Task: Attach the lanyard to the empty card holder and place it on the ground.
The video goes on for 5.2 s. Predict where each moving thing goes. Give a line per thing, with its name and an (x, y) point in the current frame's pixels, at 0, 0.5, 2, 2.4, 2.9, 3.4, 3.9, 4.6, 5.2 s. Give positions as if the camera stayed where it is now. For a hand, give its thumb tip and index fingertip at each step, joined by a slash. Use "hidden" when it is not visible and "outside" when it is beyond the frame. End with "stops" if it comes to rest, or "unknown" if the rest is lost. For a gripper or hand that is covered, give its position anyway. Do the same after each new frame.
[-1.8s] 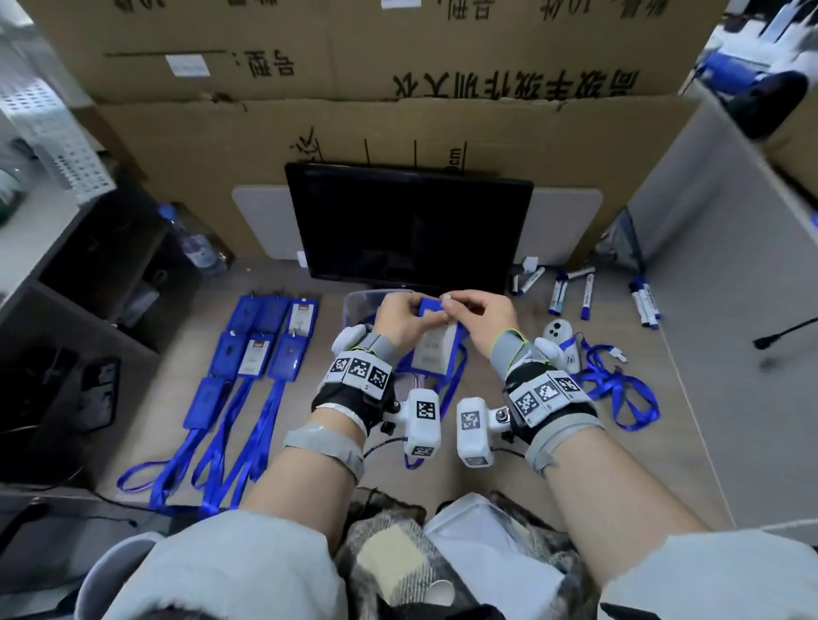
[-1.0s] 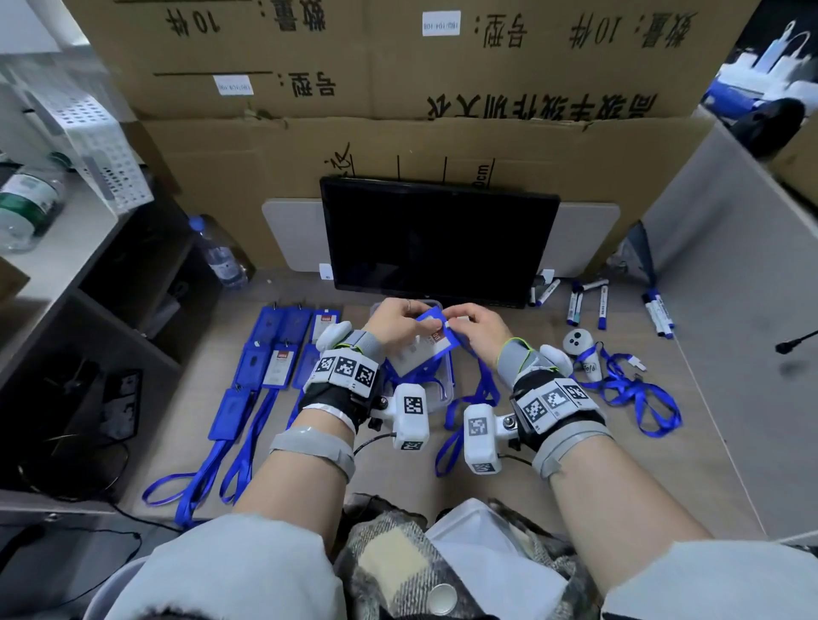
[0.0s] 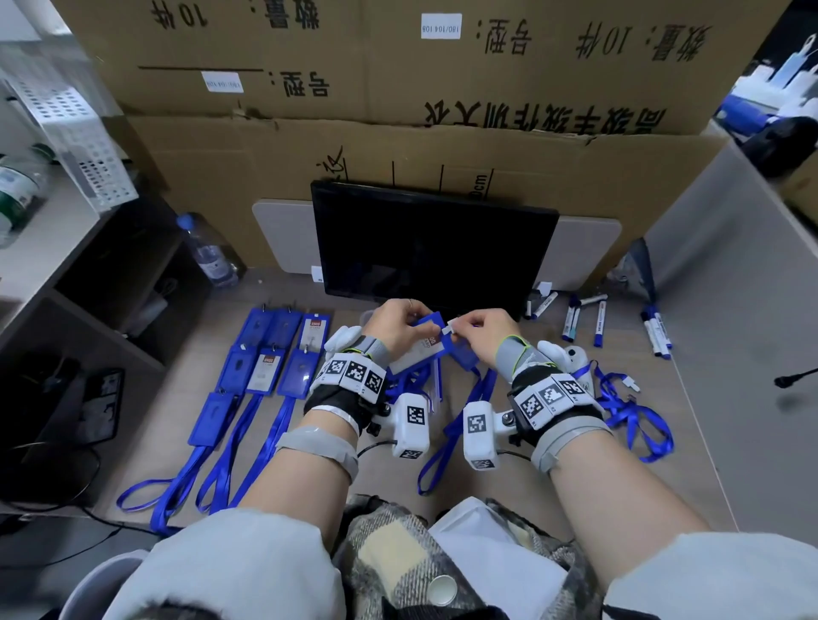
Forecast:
blue card holder with white card: (419, 345) (416, 340) (379, 379) (448, 374) (577, 366) (572, 359) (584, 360) (559, 392) (430, 412)
blue lanyard with white clip: (412, 380) (414, 372) (397, 349) hidden hidden hidden hidden hidden hidden
blue lanyard with white clip: (608, 394) (608, 394) (608, 394) (608, 394) (608, 394) (588, 394) (625, 375) (621, 407) (506, 435)
left hand: (438, 327)/(432, 326) (437, 321)/(432, 320) (393, 356)/(383, 363) (456, 345)/(448, 351) (577, 350)/(572, 356) (570, 339)/(564, 348) (578, 338)/(571, 343) (568, 377)/(558, 355) (447, 389)/(443, 369)
right hand: (454, 319)/(454, 339) (446, 317)/(448, 323) (430, 361)/(433, 357) (490, 374)/(487, 370) (621, 370)/(618, 376) (606, 368)/(613, 378) (629, 344)/(634, 339) (576, 353)/(564, 355) (459, 372)/(448, 373)

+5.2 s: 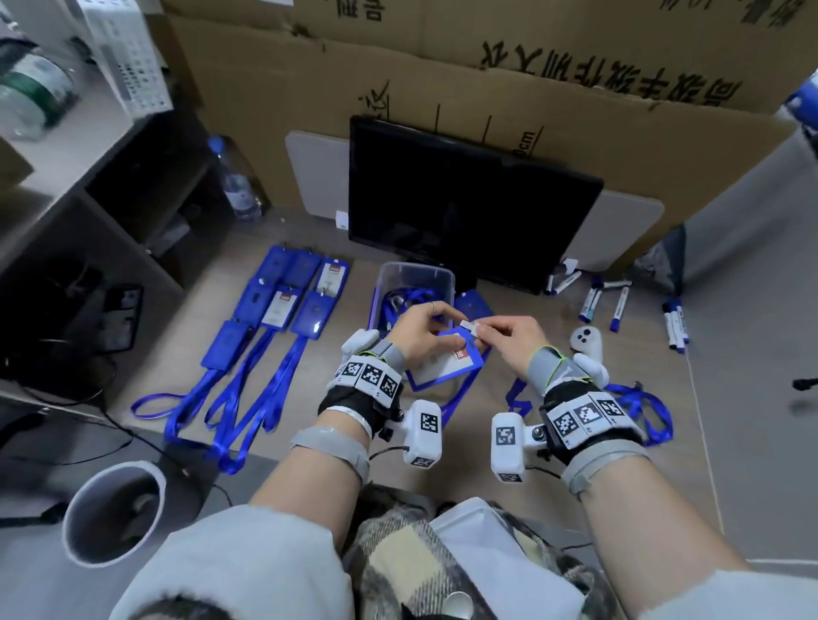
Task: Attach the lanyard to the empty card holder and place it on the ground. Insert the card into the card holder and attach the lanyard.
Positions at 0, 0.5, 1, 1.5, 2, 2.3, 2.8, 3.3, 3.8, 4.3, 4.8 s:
blue card holder with white card: (445, 360) (446, 345) (483, 329) (424, 353) (345, 327) (265, 349) (262, 355) (257, 350) stops
blue lanyard with white clip: (516, 394) (505, 382) (525, 377) (474, 383) (322, 411) (242, 422) (230, 420) (226, 416) (222, 404) stops
left hand: (463, 342)/(462, 323) (457, 319)/(462, 306) (503, 303)/(489, 287) (430, 328)/(425, 329) (324, 344)/(319, 359) (229, 366)/(234, 396) (203, 405)/(201, 414) (206, 398)/(209, 399) (284, 359)/(285, 362) (374, 314)/(378, 316) (420, 305)/(425, 305)
right hand: (478, 327)/(467, 327) (472, 320)/(462, 319) (507, 328)/(492, 318) (447, 341)/(450, 350) (359, 323)/(362, 321) (284, 346)/(288, 342) (273, 350)/(279, 347) (269, 346)/(272, 346) (336, 337)/(326, 330) (461, 312)/(460, 321) (475, 335)/(480, 335)

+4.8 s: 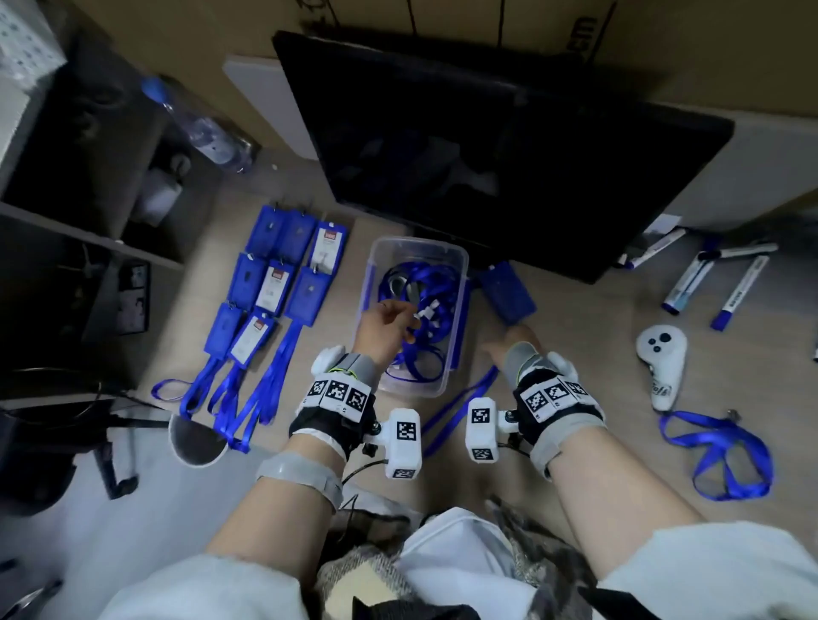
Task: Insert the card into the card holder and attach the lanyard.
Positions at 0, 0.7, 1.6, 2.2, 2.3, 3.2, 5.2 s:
empty blue card holder: (506, 291) hidden (395, 320) (400, 299) (404, 295) (394, 338) (543, 360)
blue lanyard with white clip: (460, 407) (500, 339) (440, 372) (467, 357) (467, 352) (470, 369) hidden
left hand: (407, 311)/(414, 313) (497, 390)/(498, 366) (362, 370)/(358, 337) (377, 327)/(374, 295) (385, 320)/(381, 289) (394, 355)/(388, 317) (588, 382)/(575, 381)
right hand: (487, 344)/(500, 335) (519, 349)/(499, 347) (373, 350)/(371, 342) (374, 309)/(381, 312) (388, 302)/(394, 301) (435, 290)/(427, 299) (652, 400)/(661, 381)

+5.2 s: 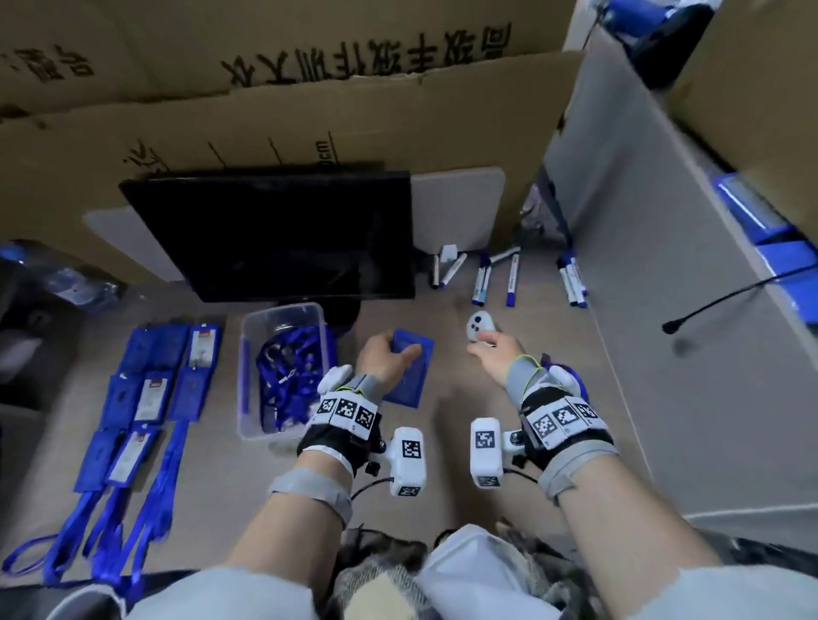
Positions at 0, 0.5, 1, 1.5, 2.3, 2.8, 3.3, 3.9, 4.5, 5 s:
empty blue card holder: (409, 368) (463, 351) (460, 341) (444, 371) (248, 452) (176, 466) (195, 458) (262, 457) (134, 531) (38, 542)
blue lanyard with metal clip: (570, 380) (570, 380) (540, 371) (537, 374) (350, 469) (283, 470) (290, 453) (329, 448) (197, 528) (88, 590)
left hand: (417, 347)/(410, 352) (467, 328)/(453, 335) (462, 320)/(454, 326) (452, 346)/(445, 341) (279, 422)/(286, 411) (214, 432)/(224, 424) (229, 424)/(231, 415) (271, 426)/(273, 416) (153, 484)/(155, 483) (47, 534)/(56, 538)

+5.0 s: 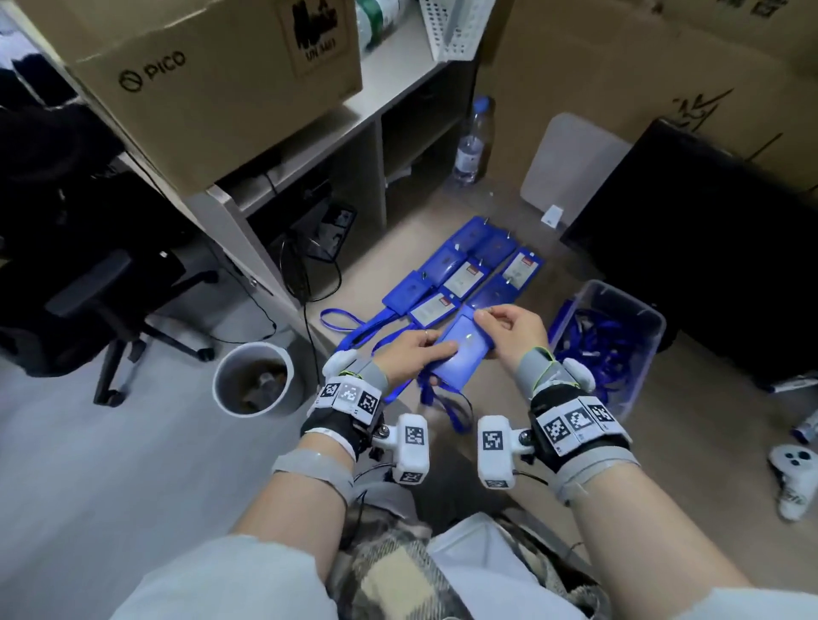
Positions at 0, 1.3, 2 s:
empty blue card holder: (461, 349) (459, 333) (461, 321)
blue lanyard with metal clip: (447, 403) (427, 365) (422, 355)
left hand: (457, 345)/(458, 353) (424, 352)/(432, 351) (444, 323)/(446, 330)

